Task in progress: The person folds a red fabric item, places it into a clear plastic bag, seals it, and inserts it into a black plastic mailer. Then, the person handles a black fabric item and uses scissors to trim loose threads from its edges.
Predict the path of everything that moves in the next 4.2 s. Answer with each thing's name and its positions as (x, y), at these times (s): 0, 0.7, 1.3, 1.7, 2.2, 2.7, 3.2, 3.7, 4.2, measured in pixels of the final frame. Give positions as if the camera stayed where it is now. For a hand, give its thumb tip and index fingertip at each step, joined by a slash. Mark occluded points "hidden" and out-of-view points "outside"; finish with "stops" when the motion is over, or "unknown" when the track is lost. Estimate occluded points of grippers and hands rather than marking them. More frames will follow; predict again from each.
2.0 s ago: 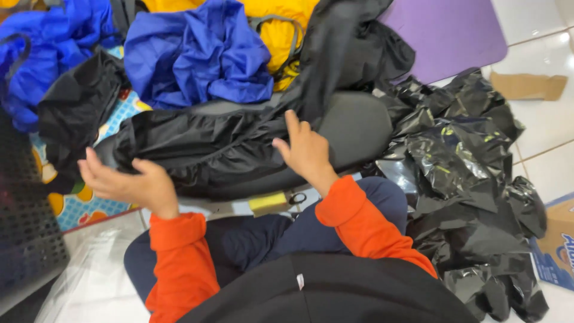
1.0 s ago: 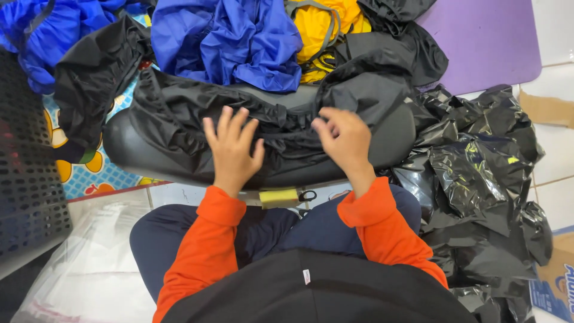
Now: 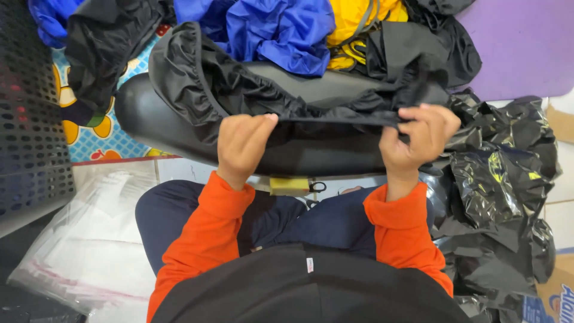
black elastic-edged fabric cover: (300, 121) (278, 129) (292, 125) (296, 125) (290, 123) (287, 124) (287, 129) (289, 125) (278, 125)
black-handled scissors: (315, 187) (315, 187) (315, 187) (315, 187) (315, 187) (316, 182) (318, 174) (320, 163) (315, 115)
left hand: (273, 117)/(279, 115) (273, 146)/(284, 145) (296, 142)/(302, 150) (287, 145)/(294, 146) (275, 149)/(288, 148) (280, 144)/(294, 138) (278, 141)/(286, 145) (277, 134)/(284, 138) (276, 134)/(274, 140)
right hand: (399, 114)/(399, 137) (402, 110)/(392, 114) (303, 142)/(296, 138) (322, 132)/(320, 139) (309, 144)/(320, 156) (316, 187)/(319, 193) (314, 182)/(316, 188) (344, 163)/(344, 161) (341, 102)/(344, 103)

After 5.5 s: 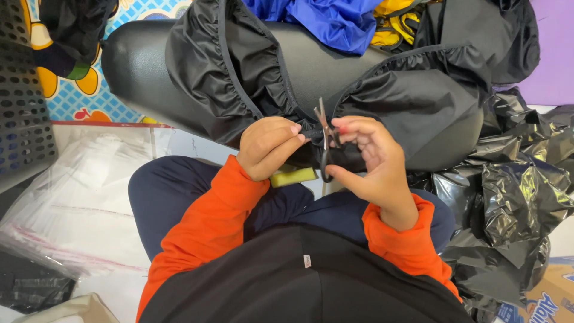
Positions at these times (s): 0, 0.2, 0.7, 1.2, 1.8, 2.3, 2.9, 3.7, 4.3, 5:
black elastic-edged fabric cover: (309, 121) (312, 122) (312, 122) (313, 123) (313, 123) (311, 124) (313, 123) (302, 133) (301, 136) (317, 153)
black-handled scissors: (326, 139) (344, 148) (342, 151) (338, 149) (339, 159) (340, 155) (339, 154) (317, 131) (342, 106) (409, 130)
left hand: (298, 141)/(304, 136) (296, 134)/(302, 135) (298, 133)/(306, 137) (297, 130)/(305, 133) (294, 137)/(305, 136) (299, 134)/(308, 135) (308, 126)/(313, 136) (267, 79)/(251, 69) (250, 83)/(264, 75) (242, 100)/(246, 120)
right hand: (321, 166)/(340, 131) (337, 158)/(351, 136) (352, 146)/(344, 140) (350, 144)/(340, 140) (346, 156)/(346, 150) (351, 152)/(350, 147) (351, 152)/(348, 146) (319, 146)/(318, 126) (325, 111)/(339, 80) (397, 146)/(393, 96)

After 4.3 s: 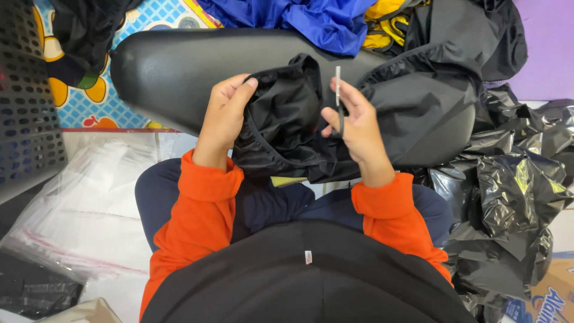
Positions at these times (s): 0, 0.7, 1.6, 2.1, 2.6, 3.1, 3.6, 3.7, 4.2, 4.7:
black elastic-edged fabric cover: (300, 135) (315, 148) (306, 148) (299, 158) (294, 153) (307, 154) (314, 147) (313, 146) (298, 141) (293, 151)
black-handled scissors: (339, 103) (402, 122) (332, 118) (340, 128) (346, 148) (351, 140) (335, 111) (322, 109) (381, 135) (323, 124)
left hand: (250, 84)/(263, 77) (242, 99)/(247, 118) (271, 108)/(270, 109) (233, 77)/(230, 93) (211, 79)/(211, 90) (252, 102)/(244, 95) (296, 133)/(294, 131) (291, 129)/(291, 133) (212, 82)/(219, 87) (282, 108)/(258, 63)
right hand: (323, 109)/(335, 80) (393, 139)/(387, 91) (304, 130)/(318, 111) (317, 152)/(325, 132) (335, 169)/(337, 149) (336, 145)/(344, 134) (324, 106)/(329, 101) (316, 109)/(318, 99) (367, 148)/(378, 130) (331, 138)/(326, 120)

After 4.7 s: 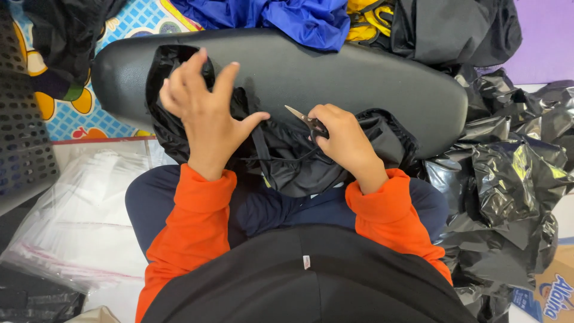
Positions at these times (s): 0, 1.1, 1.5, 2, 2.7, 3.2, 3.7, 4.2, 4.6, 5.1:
black elastic-edged fabric cover: (283, 153) (273, 135) (247, 131) (228, 130) (278, 146) (266, 137) (266, 133) (268, 133) (240, 132) (233, 132)
black-handled scissors: (310, 124) (348, 127) (395, 96) (347, 99) (407, 119) (428, 112) (416, 109) (415, 112) (360, 147) (381, 116)
left hand: (267, 111)/(239, 69) (230, 98)/(233, 114) (158, 91)/(154, 104) (302, 166)/(294, 107) (289, 127)/(275, 131) (256, 115)/(237, 122) (236, 93)/(224, 111) (251, 97)/(242, 112) (316, 140)/(327, 106) (306, 124)/(303, 126)
right hand: (320, 137)/(312, 120) (347, 146)/(346, 123) (374, 109)/(388, 90) (331, 111)/(344, 73) (374, 120)/(401, 92) (398, 126)/(430, 99) (389, 116)/(401, 97) (374, 112)/(405, 87) (323, 156)/(336, 129) (346, 132)/(368, 103)

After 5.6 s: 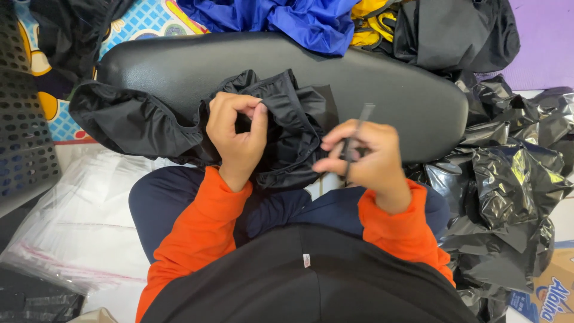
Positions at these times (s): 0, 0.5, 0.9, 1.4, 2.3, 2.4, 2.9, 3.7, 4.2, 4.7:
black elastic-edged fabric cover: (265, 130) (271, 131) (223, 130) (422, 154) (296, 128) (291, 128) (311, 136) (306, 147) (309, 154) (309, 155)
black-handled scissors: (353, 144) (339, 132) (392, 123) (390, 109) (389, 91) (389, 90) (365, 118) (369, 111) (374, 103) (371, 102)
left hand: (263, 103)/(262, 104) (297, 162)/(282, 129) (309, 113)/(314, 109) (437, 288)/(406, 256) (205, 76)/(198, 82) (204, 75)/(198, 82) (290, 119)/(287, 80) (309, 129)/(293, 138) (319, 137)/(293, 142) (320, 139)/(325, 130)
right hand: (316, 164)/(333, 142) (315, 149)/(326, 127) (355, 135)/(366, 127) (359, 143)/(386, 131) (372, 104)/(374, 109) (372, 101)/(374, 106) (346, 129)/(349, 127) (340, 117)/(347, 112) (347, 119)/(356, 115) (347, 118)/(355, 113)

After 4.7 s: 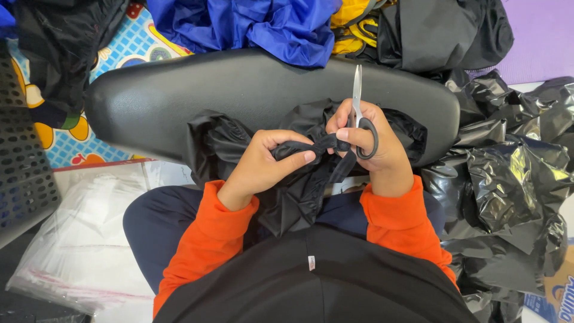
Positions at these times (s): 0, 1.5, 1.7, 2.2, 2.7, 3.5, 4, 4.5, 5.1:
black elastic-edged fabric cover: (300, 170) (283, 156) (281, 161) (282, 165) (290, 159) (295, 173) (293, 156) (245, 150) (261, 161)
black-handled scissors: (358, 115) (358, 112) (391, 130) (406, 120) (386, 114) (345, 130) (458, 100) (343, 186) (333, 132)
left hand: (309, 155)/(314, 145) (258, 126)/(265, 126) (240, 117)/(246, 117) (226, 117)/(231, 116) (250, 149)/(259, 148) (303, 149)/(310, 152) (266, 140)/(268, 142) (326, 175)/(335, 151) (268, 147)/(251, 141)
right hand: (336, 132)/(343, 126) (348, 119)/(354, 96) (370, 146)/(374, 113) (388, 138)/(396, 106) (367, 102)/(384, 96) (337, 129)/(340, 120) (439, 101)/(456, 84) (325, 165)/(345, 162) (302, 152)/(321, 129)

